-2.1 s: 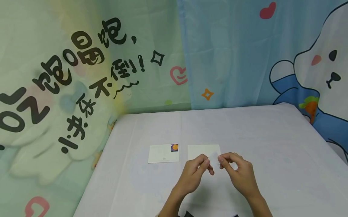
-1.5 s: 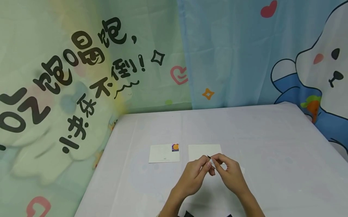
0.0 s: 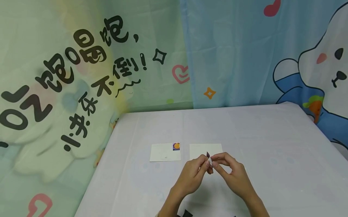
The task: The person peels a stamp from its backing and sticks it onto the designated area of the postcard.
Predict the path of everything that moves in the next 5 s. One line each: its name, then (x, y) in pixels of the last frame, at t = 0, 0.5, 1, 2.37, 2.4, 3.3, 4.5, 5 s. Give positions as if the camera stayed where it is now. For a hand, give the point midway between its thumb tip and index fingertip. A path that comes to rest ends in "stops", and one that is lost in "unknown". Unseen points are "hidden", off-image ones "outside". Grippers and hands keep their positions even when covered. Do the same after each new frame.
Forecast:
purple stamp: (209, 157) (209, 158) (210, 159) (211, 159) (210, 159) (210, 159) (211, 162) (211, 164)
white stamp backing paper: (210, 162) (211, 162) (215, 159) (256, 165) stops
right hand: (217, 158) (218, 159) (223, 156) (266, 164) (267, 165) (269, 164) (222, 160) (220, 163)

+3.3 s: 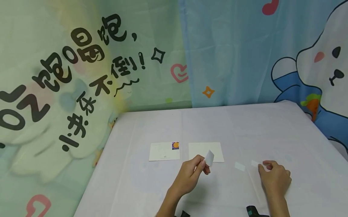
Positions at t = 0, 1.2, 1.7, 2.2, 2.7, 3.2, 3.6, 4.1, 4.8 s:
purple stamp: (209, 158) (210, 161) (210, 163) (210, 164) (210, 162) (215, 144) (217, 143) (216, 145) (216, 146)
left hand: (212, 162) (212, 164) (212, 164) (209, 158) (211, 155) (216, 139) (218, 138) (217, 140) (217, 142)
right hand: (267, 163) (221, 159) (220, 161) (219, 165) (219, 163) (226, 147) (227, 144) (226, 146) (226, 148)

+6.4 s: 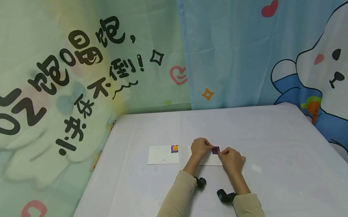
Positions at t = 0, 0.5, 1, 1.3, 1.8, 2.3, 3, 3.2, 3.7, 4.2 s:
left hand: (217, 145) (216, 144) (216, 144) (216, 143) (209, 139) (205, 145) unknown
right hand: (226, 152) (226, 152) (226, 152) (226, 152) (227, 149) (220, 151) (216, 155) (216, 155) (216, 147) (215, 148)

